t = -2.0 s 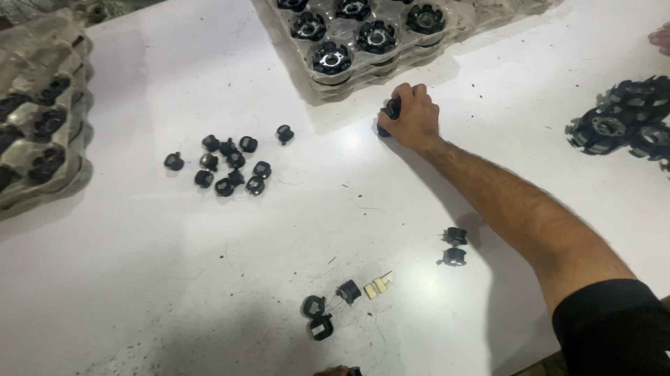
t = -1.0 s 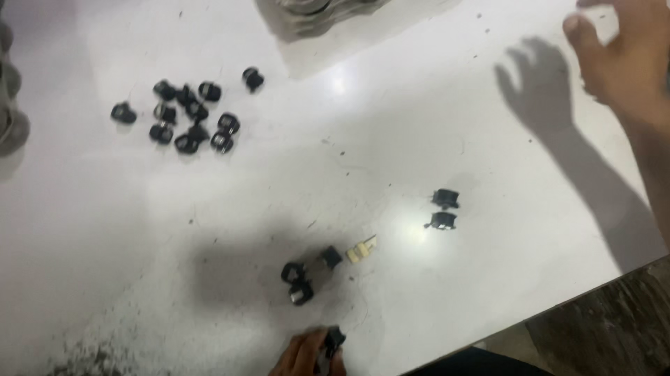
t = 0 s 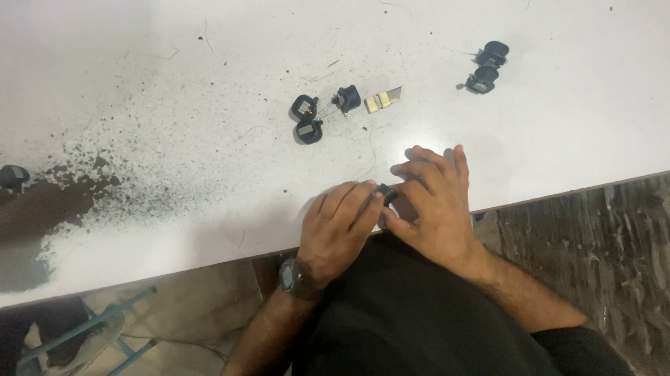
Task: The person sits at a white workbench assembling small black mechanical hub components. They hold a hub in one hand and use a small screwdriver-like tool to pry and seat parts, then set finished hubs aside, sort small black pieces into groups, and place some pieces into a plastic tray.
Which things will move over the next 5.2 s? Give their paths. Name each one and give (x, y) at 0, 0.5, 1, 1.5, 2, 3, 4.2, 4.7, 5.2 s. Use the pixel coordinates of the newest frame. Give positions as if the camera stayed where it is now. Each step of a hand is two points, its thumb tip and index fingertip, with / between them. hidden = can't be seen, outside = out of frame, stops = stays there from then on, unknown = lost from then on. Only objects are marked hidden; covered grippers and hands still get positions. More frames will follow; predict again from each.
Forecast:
small blade with yellow taped grip: (382, 99) (399, 115) (415, 130) (440, 220) (401, 221) (388, 214) (399, 180) stops
left hand: (372, 206)/(379, 191) (376, 209)/(372, 199) (382, 212)/(372, 200) (377, 210)/(371, 200) (375, 215)/(371, 208) (369, 212)/(369, 206) (378, 203)/(375, 199) stops
right hand: (387, 211)/(396, 192) (375, 100)/(380, 95) (412, 146)/(430, 131) (430, 213)/(448, 203) (397, 221)/(399, 213) (394, 226)/(391, 221) (387, 219)/(392, 195) stops

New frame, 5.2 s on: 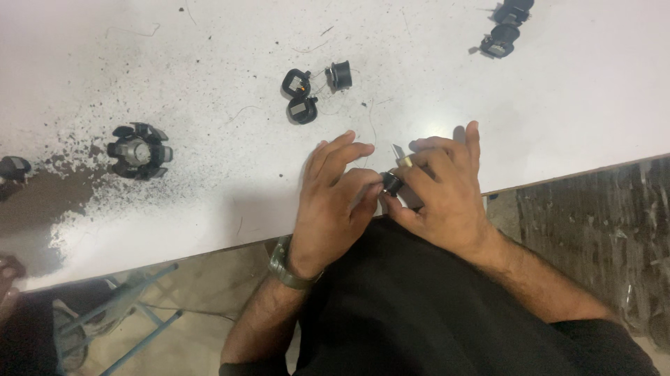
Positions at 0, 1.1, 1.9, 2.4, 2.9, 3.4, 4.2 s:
small blade with yellow taped grip: (403, 160) (406, 162) (433, 191) (412, 212) (405, 200) (483, 126) (414, 167)
small black coil bobbin: (390, 184) (382, 191) (378, 190) (384, 188) (387, 189) (501, 73) (501, 73)
small black coil bobbin: (339, 75) (339, 75) (339, 75) (339, 75) (339, 75) (346, 71) (391, 188)
left hand: (378, 189)/(376, 181) (373, 194)/(370, 190) (373, 199)/(366, 182) (378, 196)/(372, 190) (384, 198)/(377, 198) (361, 80)/(332, 40) (384, 219)/(371, 178)
right hand: (389, 201)/(397, 174) (397, 202)/(398, 176) (418, 201)/(423, 191) (407, 212)/(410, 206) (409, 212)/(406, 207) (490, 145)/(491, 138) (390, 213)/(400, 174)

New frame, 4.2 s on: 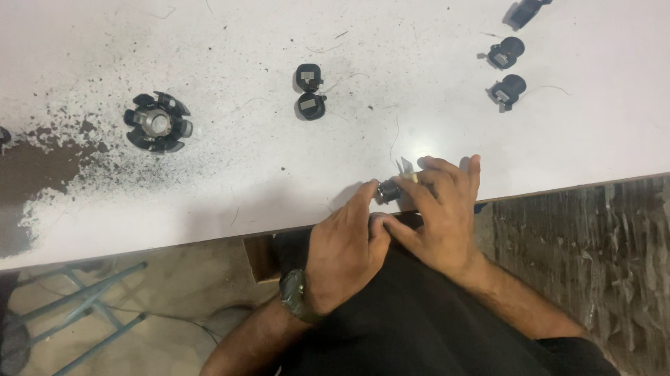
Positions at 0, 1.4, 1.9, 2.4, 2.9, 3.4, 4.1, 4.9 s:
small blade with yellow taped grip: (410, 173) (408, 222) (397, 219) (411, 198) (427, 175) (407, 174) (403, 179) (408, 181)
left hand: (380, 221)/(371, 179) (381, 206)/(380, 205) (378, 203)/(375, 200) (375, 202)/(375, 197) (368, 199)/(361, 174) (370, 201)/(370, 196) (371, 205)/(372, 201) (377, 206)/(378, 202)
right hand: (384, 216)/(397, 180) (399, 218)/(402, 212) (399, 223)/(401, 221) (399, 212)/(399, 210) (410, 197)/(408, 184) (395, 206)/(397, 184) (395, 213)/(396, 188) (389, 212)/(399, 189)

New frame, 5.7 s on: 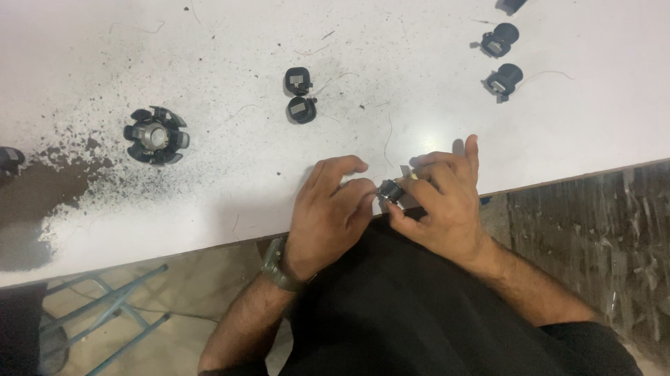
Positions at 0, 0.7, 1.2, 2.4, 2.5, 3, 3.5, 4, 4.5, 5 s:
small blade with yellow taped grip: (410, 175) (411, 173) (418, 214) (382, 152) (389, 157) (420, 159) (413, 212) (413, 216) (412, 188) (412, 157)
small black coil bobbin: (390, 191) (390, 191) (403, 189) (477, 91) stops
small black coil bobbin: (301, 110) (301, 110) (301, 110) (362, 182) (374, 181) (389, 181) stops
left hand: (370, 198)/(368, 191) (370, 192)/(369, 190) (388, 199)/(379, 194) (353, 184)/(376, 176) (345, 184)/(374, 163) (377, 202)/(374, 194) (379, 201)/(376, 198) (380, 195)/(375, 195) (375, 197)/(375, 193) (371, 190)/(367, 173)
right hand: (391, 204)/(401, 185) (395, 204)/(401, 181) (410, 210)/(414, 204) (378, 200)/(374, 168) (380, 198)/(383, 170) (396, 202)/(409, 178) (404, 207)/(408, 203) (404, 211)/(408, 208) (403, 208)/(401, 206) (398, 194)/(402, 168)

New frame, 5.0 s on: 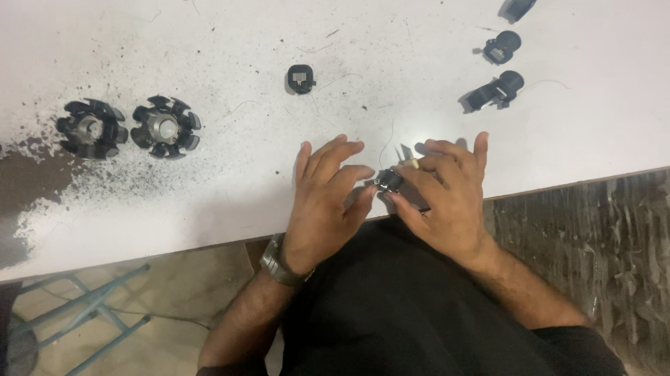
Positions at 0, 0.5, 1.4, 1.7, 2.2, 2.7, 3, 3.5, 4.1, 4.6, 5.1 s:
small blade with yellow taped grip: (411, 161) (409, 169) (414, 217) (423, 198) (438, 166) (409, 167) (419, 168) (422, 167) (415, 217) (414, 221) (413, 193)
small black coil bobbin: (388, 181) (388, 187) (395, 187) (409, 166) (469, 126) stops
small black coil bobbin: (299, 78) (299, 78) (299, 78) (299, 78) (323, 107) (388, 185) (395, 183) (395, 185) (394, 187) stops
left hand: (370, 192)/(367, 175) (384, 202)/(382, 197) (382, 196)/(373, 194) (372, 175)/(364, 164) (331, 124)/(330, 105) (371, 200)/(371, 177) (379, 200)/(378, 194) (381, 202)/(381, 195) (385, 204)/(384, 202) (384, 201)/(380, 198) (379, 204)/(378, 198)
right hand: (396, 197)/(402, 171) (392, 202)/(401, 179) (405, 212)/(407, 203) (425, 188)/(429, 180) (438, 183)/(428, 174) (388, 200)/(401, 174) (393, 199)/(409, 176) (400, 202)/(411, 178) (407, 213)/(410, 207) (406, 216)/(409, 211) (405, 213)/(401, 211)

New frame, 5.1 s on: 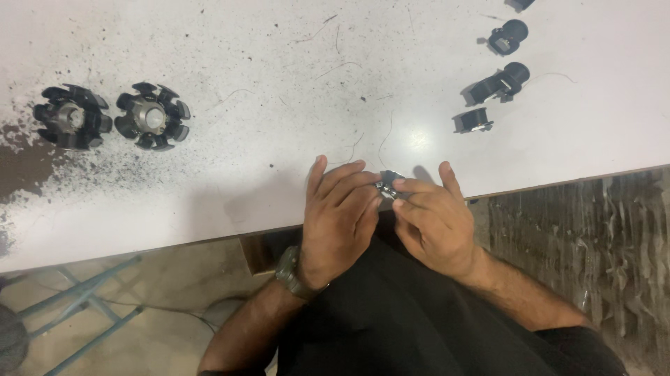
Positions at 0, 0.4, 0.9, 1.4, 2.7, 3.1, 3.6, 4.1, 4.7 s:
small blade with yellow taped grip: (411, 188) (411, 164) (410, 172) (423, 185) (451, 25) (323, 266) (447, 161) (418, 182) (413, 175)
small black coil bobbin: (389, 184) (391, 182) (387, 188) (391, 184) outside hidden hidden hidden hidden
black toothed stator hub: (153, 116) (153, 116) (153, 116) (153, 116) (153, 116) (162, 98) (363, 162) (375, 179) (373, 181)
left hand: (376, 199)/(375, 193) (379, 188)/(377, 173) (379, 195)/(377, 188) (375, 195)/(368, 192) (189, 241)/(176, 234) (202, 110)/(110, 65) (380, 193)/(345, 117) (371, 171)/(369, 152) (363, 170)/(365, 158)
right hand: (402, 209)/(399, 207) (397, 195)/(405, 171) (392, 201)/(399, 179) (406, 204)/(408, 189) (440, 42)/(443, 10) (332, 269)/(332, 259) (442, 170)/(449, 166) (410, 185)/(425, 169) (403, 174)/(413, 164)

